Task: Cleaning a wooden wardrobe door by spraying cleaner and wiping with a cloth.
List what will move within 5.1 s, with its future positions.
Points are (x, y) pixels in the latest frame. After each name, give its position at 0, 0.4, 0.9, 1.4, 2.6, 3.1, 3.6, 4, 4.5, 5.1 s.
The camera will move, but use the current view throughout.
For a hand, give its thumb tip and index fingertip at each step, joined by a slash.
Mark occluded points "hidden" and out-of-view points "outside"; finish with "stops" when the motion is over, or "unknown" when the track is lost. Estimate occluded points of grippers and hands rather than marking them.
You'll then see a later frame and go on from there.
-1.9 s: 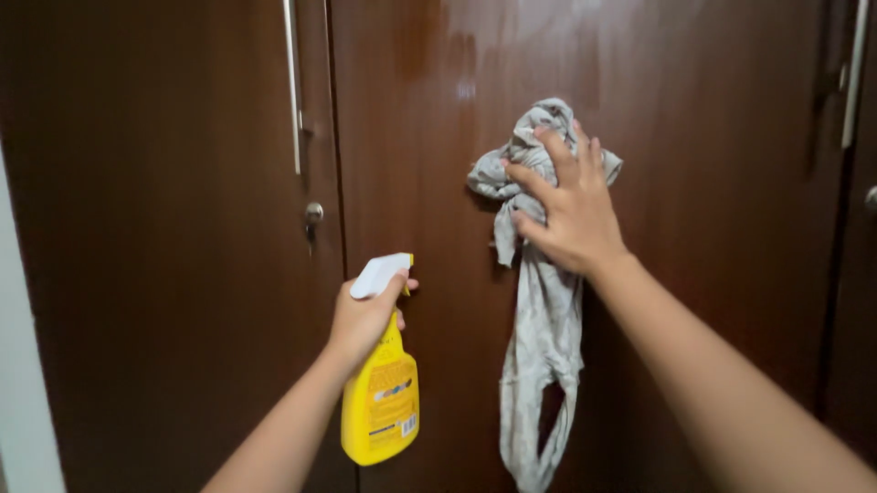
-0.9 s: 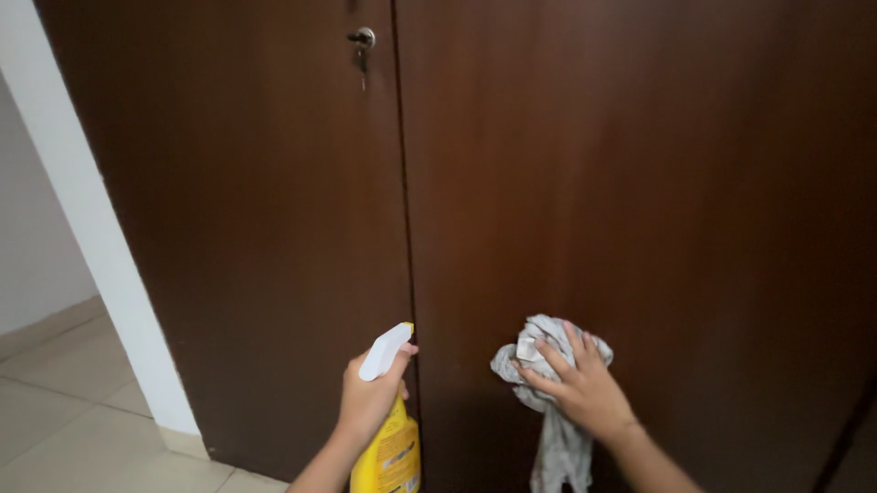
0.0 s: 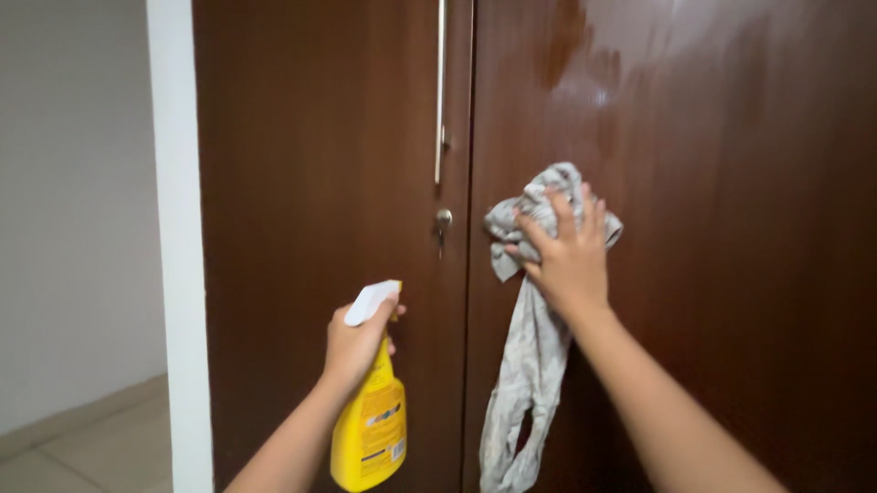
yellow spray bottle: (371, 400) (357, 468) outside (394, 419) (489, 377) (497, 326) (584, 240) (652, 164) (648, 65) (777, 122)
light grey cloth: (541, 281) (517, 395) outside (662, 307) (692, 317) (724, 275) outside outside outside outside
left hand: (393, 299)/(399, 308) (378, 364)/(385, 369) (346, 423)/(355, 422) (424, 314)/(434, 321) (517, 278)/(528, 278) (519, 221)/(529, 223) (612, 111)/(614, 122) (702, 10)/(696, 26) outside outside
right hand: (507, 252)/(517, 216) (499, 369)/(474, 346) outside (642, 273)/(632, 231) (693, 296)/(652, 263) (725, 268)/(679, 209) outside outside outside outside

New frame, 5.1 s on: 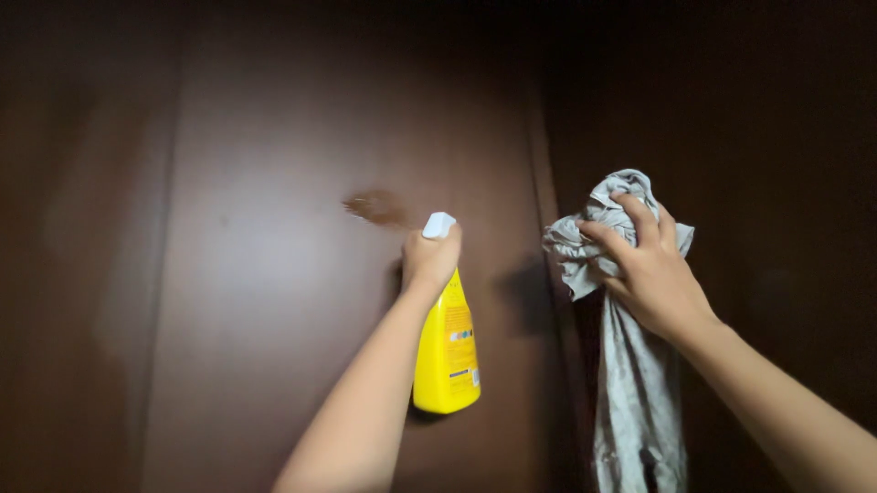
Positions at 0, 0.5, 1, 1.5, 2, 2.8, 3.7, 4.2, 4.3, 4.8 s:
yellow spray bottle: (447, 323) (431, 349) (349, 384) (306, 368) (242, 327) (176, 348) (203, 427) (191, 362) (189, 362) (165, 369)
light grey cloth: (625, 288) (616, 311) (526, 331) (486, 341) (456, 306) (412, 251) (429, 368) (438, 270) (449, 249) (466, 303)
left hand: (454, 226)/(452, 240) (448, 247)/(448, 260) (387, 273)/(385, 290) (333, 252)/(281, 236) (286, 215)/(284, 226) (236, 238)/(247, 243) (255, 307)/(238, 295) (236, 249)/(233, 256) (236, 250)/(236, 254) (220, 257)/(221, 263)
right hand: (603, 283)/(582, 228) (588, 306)/(570, 255) (509, 318)/(492, 273) (462, 328)/(452, 287) (427, 285)/(428, 250) (387, 211)/(392, 184) (411, 356)/(412, 318) (422, 242)/(426, 211) (429, 221)/(435, 190) (443, 282)/(461, 255)

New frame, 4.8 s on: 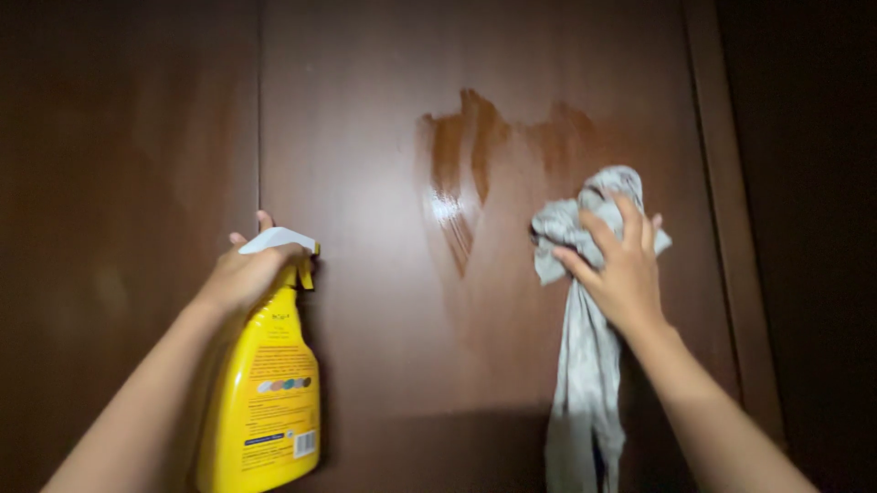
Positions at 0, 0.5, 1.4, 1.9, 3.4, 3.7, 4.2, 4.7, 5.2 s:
yellow spray bottle: (269, 370) (279, 375) (265, 367) (267, 382) (255, 387) (267, 389) (281, 391) (296, 389) (287, 394)
light grey cloth: (592, 281) (644, 352) (632, 242) (675, 381) (574, 331) (548, 258) (495, 212) (473, 360) (428, 191)
left hand: (301, 251)/(307, 254) (306, 256)/(297, 238) (293, 256)/(298, 251) (296, 263)/(299, 257) (291, 273)/(300, 271) (301, 270)/(307, 259) (317, 273)/(320, 258) (326, 271)/(299, 241) (319, 279)/(322, 262)
right hand: (557, 255)/(580, 217) (615, 336)/(633, 302) (594, 209)/(616, 172) (647, 366)/(663, 342) (542, 308)/(556, 280) (514, 225)/(526, 194) (467, 163)/(479, 132) (443, 355)/(443, 319) (385, 142)/(394, 108)

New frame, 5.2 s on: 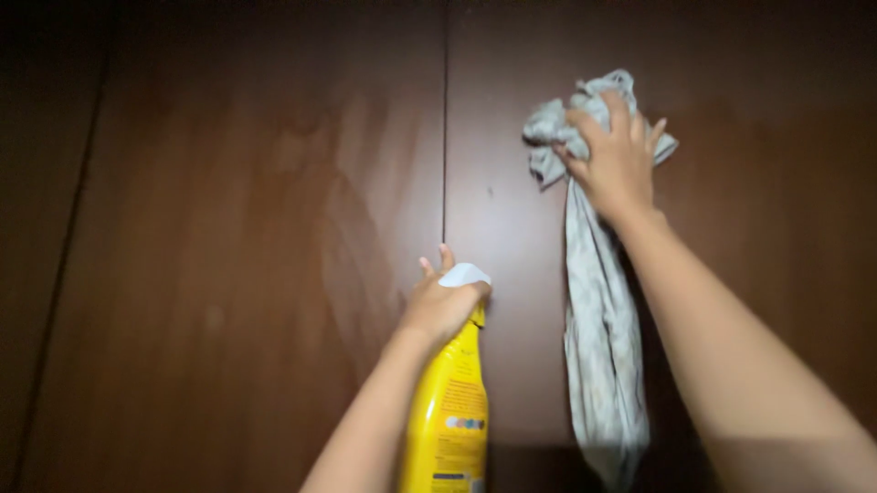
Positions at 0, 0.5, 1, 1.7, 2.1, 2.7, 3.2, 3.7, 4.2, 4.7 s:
yellow spray bottle: (452, 397) (446, 398) (429, 377) (427, 404) (431, 441) (477, 463) outside outside outside outside
light grey cloth: (596, 203) (555, 302) (550, 286) (523, 294) (524, 410) (577, 376) (604, 360) outside (718, 387) (715, 441)
left hand: (488, 286)/(478, 269) (477, 282)/(467, 267) (458, 257)/(464, 267) (451, 288)/(455, 300) (462, 324)/(468, 332) (502, 345)/(507, 352) (543, 373)/(546, 379) (572, 399)/(577, 403) (610, 370)/(615, 381) (604, 410)/(608, 417)
right hand: (553, 153)/(566, 119) (527, 292)/(527, 249) (516, 267)/(515, 228) (484, 267)/(490, 236) (508, 409)/(495, 374) (555, 355)/(548, 321) (579, 349)/(586, 314) outside (669, 357)/(688, 320) (680, 397)/(696, 360)

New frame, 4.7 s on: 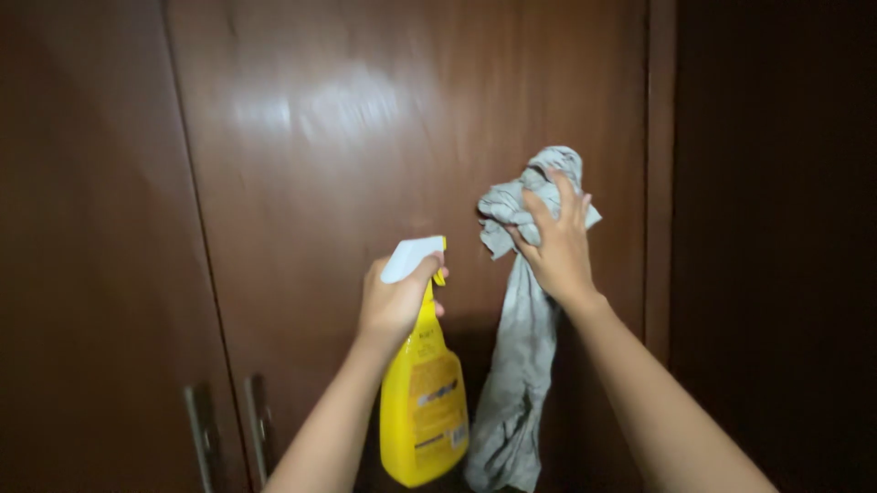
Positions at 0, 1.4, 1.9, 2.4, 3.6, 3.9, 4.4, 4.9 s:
yellow spray bottle: (423, 373) (474, 428) outside outside outside outside outside outside
light grey cloth: (532, 263) (576, 282) outside outside outside outside outside (650, 476)
left hand: (437, 255)/(443, 261) (492, 313)/(498, 313) (506, 474)/(509, 457) outside outside outside outside outside
right hand: (508, 231)/(522, 194) (551, 250)/(571, 220) (604, 489)/(635, 450) outside outside outside outside (589, 399)/(602, 369)

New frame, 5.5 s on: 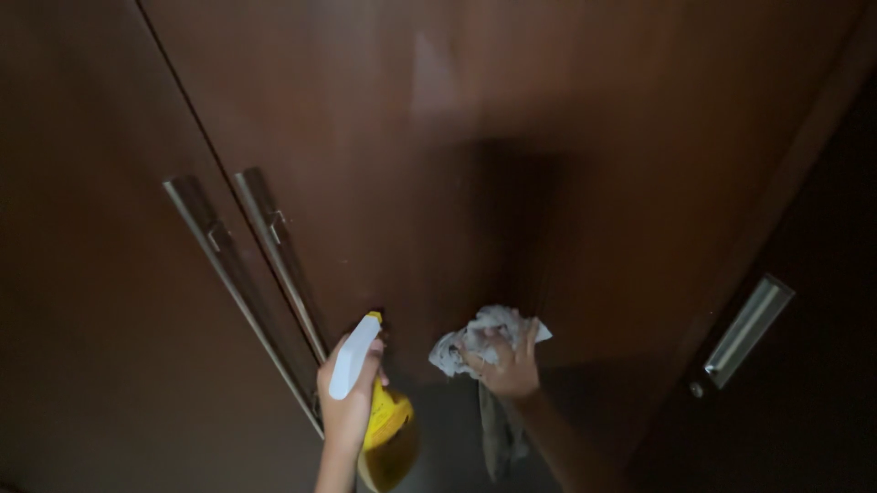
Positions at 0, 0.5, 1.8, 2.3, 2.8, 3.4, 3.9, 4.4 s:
yellow spray bottle: (382, 414) (354, 372) (360, 384) (352, 318) (370, 341) (377, 394) (383, 376) (393, 344)
light grey cloth: (491, 356) (455, 187) (443, 324) (401, 57) (416, 155) (438, 294) (454, 283) (458, 280)
left hand: (377, 349)/(381, 336) (340, 295)/(345, 281) (355, 333)/(352, 319) (337, 230)/(344, 215) (362, 276)/(365, 256) (371, 342)/(372, 327) (377, 295)/(384, 288) (377, 249)/(380, 241)
right hand: (463, 353)/(457, 346) (416, 179)/(405, 131) (431, 348)/(413, 335) (350, 41)/outside (389, 156)/(383, 108) (414, 289)/(404, 277) (421, 283)/(413, 262) (448, 281)/(419, 274)

